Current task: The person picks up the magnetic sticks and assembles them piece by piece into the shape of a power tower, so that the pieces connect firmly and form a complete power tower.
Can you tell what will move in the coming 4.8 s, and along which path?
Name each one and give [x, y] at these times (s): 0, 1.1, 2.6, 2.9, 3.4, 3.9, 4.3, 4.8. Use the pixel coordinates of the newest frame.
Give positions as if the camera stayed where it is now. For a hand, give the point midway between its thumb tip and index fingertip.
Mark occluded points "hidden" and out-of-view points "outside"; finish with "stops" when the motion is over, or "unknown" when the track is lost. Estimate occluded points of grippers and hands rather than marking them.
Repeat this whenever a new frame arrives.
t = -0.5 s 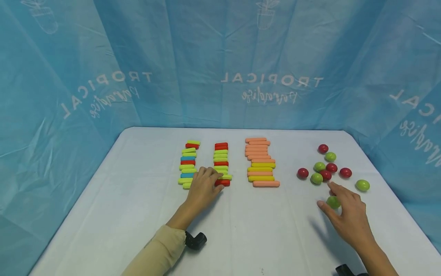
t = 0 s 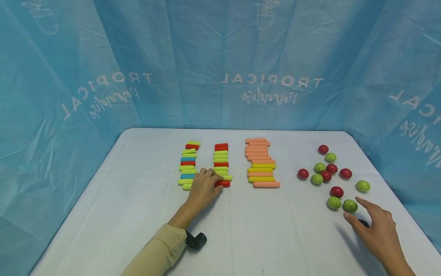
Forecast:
short red magnetic stick: [223, 184] [223, 184] [242, 204] [242, 205] [242, 212] [234, 209] [230, 204] [231, 199]
dark blue ball: [362, 224] [362, 226] [258, 200] [257, 201] [241, 198] [220, 207] [214, 203] [214, 199]
red ball: [303, 174] [303, 174] [303, 174] [303, 174] [303, 174] [303, 174] [302, 174] [256, 200]
left hand: [218, 182] [219, 184] [237, 204] [237, 204] [238, 209] [229, 207] [223, 202] [223, 198]
right hand: [344, 204] [355, 221] [250, 198] [248, 198] [236, 195] [288, 170] [295, 174] [250, 198]

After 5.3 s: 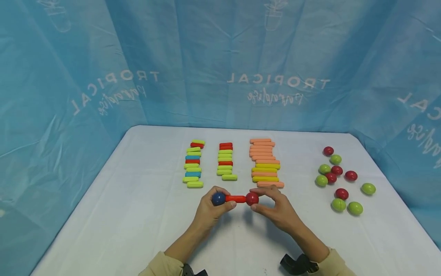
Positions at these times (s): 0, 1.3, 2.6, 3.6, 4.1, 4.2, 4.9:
short red magnetic stick: [236, 199] [230, 218] [224, 229] [227, 224] [230, 225] stops
dark blue ball: [218, 199] [221, 232] [230, 247] [235, 238] [238, 239] [238, 239] [244, 236]
red ball: [252, 199] [238, 205] [218, 214] [220, 209] [222, 210] [222, 210] [219, 214]
short lime green magnetic stick: [229, 177] [229, 177] [229, 177] [242, 193] [239, 209] [238, 210] [233, 210]
left hand: [228, 198] [227, 200] [213, 211] [215, 206] [217, 207] stops
right hand: [245, 198] [299, 177] [230, 176] [240, 194] [238, 209] [237, 209] [233, 206]

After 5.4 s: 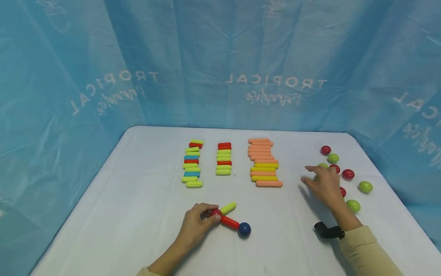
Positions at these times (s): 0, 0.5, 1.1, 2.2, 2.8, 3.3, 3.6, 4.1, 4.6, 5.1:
short red magnetic stick: [229, 222] [230, 223] [232, 224] [232, 223] [233, 220] [234, 222] [238, 224] [242, 227] stops
dark blue ball: [244, 229] [245, 229] [246, 229] [247, 222] [243, 209] [243, 209] [245, 210] [246, 212] [248, 213] [249, 215]
red ball: [216, 215] [216, 215] [217, 217] [216, 223] [221, 231] [224, 234] [230, 238] [233, 240] [233, 240] [234, 246]
short lime green magnetic stick: [228, 208] [228, 207] [229, 208] [223, 210] [220, 215] [221, 217] [225, 221] [226, 224] [227, 224] [226, 229]
green ball: [318, 181] [318, 182] [246, 199] [230, 197] [219, 201] [219, 203] [220, 206] [221, 208] [222, 209] [218, 214]
short lime green magnetic stick: [223, 172] [223, 172] [223, 172] [223, 172] [224, 173] [230, 177] [235, 195] [237, 207] [237, 212] [233, 215]
left hand: [215, 211] [215, 212] [216, 214] [214, 221] [210, 202] [214, 201] [215, 204] [217, 206] [217, 207] [214, 211]
right hand: [297, 174] [306, 180] [241, 197] [229, 187] [220, 173] [227, 178] [233, 196] [235, 208] [235, 211] [224, 173]

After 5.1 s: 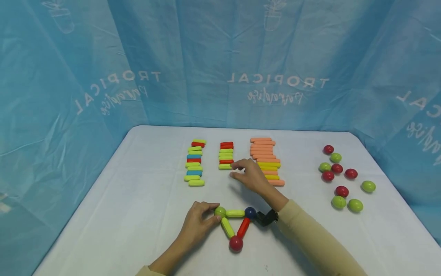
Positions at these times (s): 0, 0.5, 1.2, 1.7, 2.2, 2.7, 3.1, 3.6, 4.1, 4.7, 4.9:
short red magnetic stick: [243, 228] [243, 215] [244, 213] [239, 212] [238, 212] [238, 212] [237, 214] [230, 212] [229, 213] [225, 214] [225, 214]
dark blue ball: [250, 213] [242, 199] [243, 198] [238, 198] [228, 201] [228, 201] [226, 203] [215, 211] [214, 212] [211, 214] [210, 214]
red ball: [236, 244] [244, 231] [245, 229] [241, 228] [249, 223] [249, 223] [249, 224] [244, 213] [243, 213] [240, 213] [240, 213]
short lime green magnetic stick: [227, 228] [231, 223] [232, 221] [227, 221] [234, 227] stops
green ball: [220, 212] [217, 214] [218, 212] [213, 213] [217, 230] [217, 230] [219, 235] [229, 242] stops
short lime green magnetic stick: [235, 213] [230, 206] [231, 205] [226, 206] [223, 214] [223, 214] [223, 218] [221, 226] [221, 227] stops
short lime green magnetic stick: [226, 167] [225, 169] [245, 186] [238, 189] [227, 192] [227, 192] [224, 195] [211, 204] [210, 204] [206, 206] [206, 207]
short red magnetic stick: [226, 162] [226, 162] [226, 162] [226, 162] [226, 162] [231, 165] [233, 166] [246, 190] [245, 204] [241, 203] [240, 203]
left hand: [216, 210] [212, 212] [214, 210] [209, 211] [209, 220] [220, 196] [218, 200] [209, 210] [208, 211] [204, 212] [204, 213]
right hand: [226, 172] [222, 169] [240, 187] [237, 184] [222, 163] [225, 166] [228, 167] [240, 188] [240, 200] [221, 158] [220, 158]

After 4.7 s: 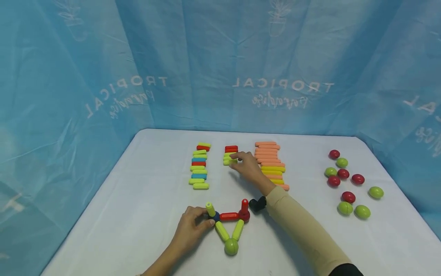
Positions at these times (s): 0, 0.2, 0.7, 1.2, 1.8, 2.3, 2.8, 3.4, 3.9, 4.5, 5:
short red magnetic stick: [229, 217] [229, 217] [229, 217] [232, 210] [238, 204] stops
dark blue ball: [215, 217] [215, 217] [215, 217] [219, 211] [224, 206] stops
red ball: [244, 216] [243, 216] [244, 216] [246, 207] [251, 202] stops
short lime green magnetic stick: [238, 230] [238, 230] [238, 230] [242, 221] [248, 213] stops
green ball: [232, 247] [231, 247] [231, 247] [238, 237] [244, 231] stops
short lime green magnetic stick: [222, 231] [221, 231] [221, 231] [228, 224] [234, 218] stops
short lime green magnetic stick: [210, 209] [210, 210] [210, 209] [215, 203] [221, 198] stops
short red magnetic stick: [245, 206] [244, 206] [245, 206] [247, 197] [252, 191] [253, 192] [254, 193] [254, 194] [255, 194] stops
short lime green magnetic stick: [229, 163] [229, 163] [231, 164] [258, 176] [250, 220] [248, 222] [244, 222] stops
green ball: [362, 212] [362, 212] [362, 212] [362, 212] [362, 212] [362, 212] [362, 212] [362, 212] [363, 206] [262, 184] [258, 187]
left hand: [209, 215] [209, 215] [209, 215] [213, 209] [219, 204] stops
right hand: [225, 161] [225, 161] [228, 163] [253, 178] [246, 219] [244, 221] [245, 219] [352, 198] [351, 202] [257, 183] [262, 184]

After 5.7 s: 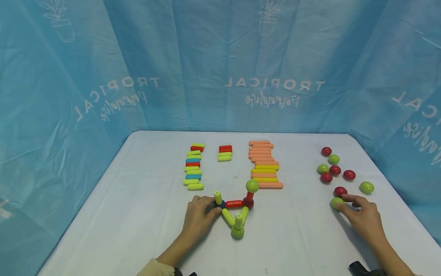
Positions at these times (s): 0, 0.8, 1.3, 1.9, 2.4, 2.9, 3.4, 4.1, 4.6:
short red magnetic stick: [234, 204] [237, 204] [237, 204] [239, 203] [249, 211] [257, 220] [258, 220] [254, 220] [229, 213]
dark blue ball: [220, 205] [223, 205] [224, 205] [225, 203] [235, 206] [244, 212] [245, 212] [240, 212] [215, 215]
red ball: [248, 203] [250, 202] [251, 202] [253, 203] [263, 216] [272, 228] [272, 230] [269, 227] [243, 212]
short lime green magnetic stick: [244, 214] [247, 213] [248, 213] [249, 212] [254, 226] [259, 237] [260, 237] [258, 236] [240, 222]
green ball: [237, 232] [240, 232] [240, 232] [239, 232] [241, 239] [244, 247] [244, 248] [243, 248] [233, 245]
short lime green magnetic stick: [228, 218] [231, 218] [231, 218] [231, 216] [236, 219] [243, 222] [244, 222] [240, 223] [221, 228]
short lime green magnetic stick: [218, 198] [221, 197] [220, 197] [222, 196] [234, 198] [243, 204] [245, 204] [240, 205] [212, 209]
short red magnetic stick: [250, 196] [252, 196] [253, 196] [255, 197] [266, 209] [275, 223] [275, 225] [271, 222] [244, 206]
short lime green magnetic stick: [238, 222] [242, 222] [241, 226] [240, 226] [243, 234] [246, 242] [246, 242] [244, 243] [233, 239]
green ball: [252, 186] [255, 186] [255, 186] [257, 187] [270, 201] [280, 215] [279, 216] [276, 213] [245, 196]
green ball: [337, 204] [258, 208] [242, 216] [242, 216] [244, 224] [248, 232] [248, 233] [246, 233] [233, 230]
red ball: [340, 192] [340, 192] [340, 192] [340, 192] [341, 191] [267, 187] [247, 194] [240, 194] [209, 198]
left hand: [215, 203] [217, 204] [217, 204] [219, 201] [228, 204] [237, 209] [238, 209] [233, 210] [209, 214]
right hand: [333, 199] [254, 206] [238, 214] [327, 181] [331, 188] [263, 186] [242, 192] [240, 190] [252, 179]

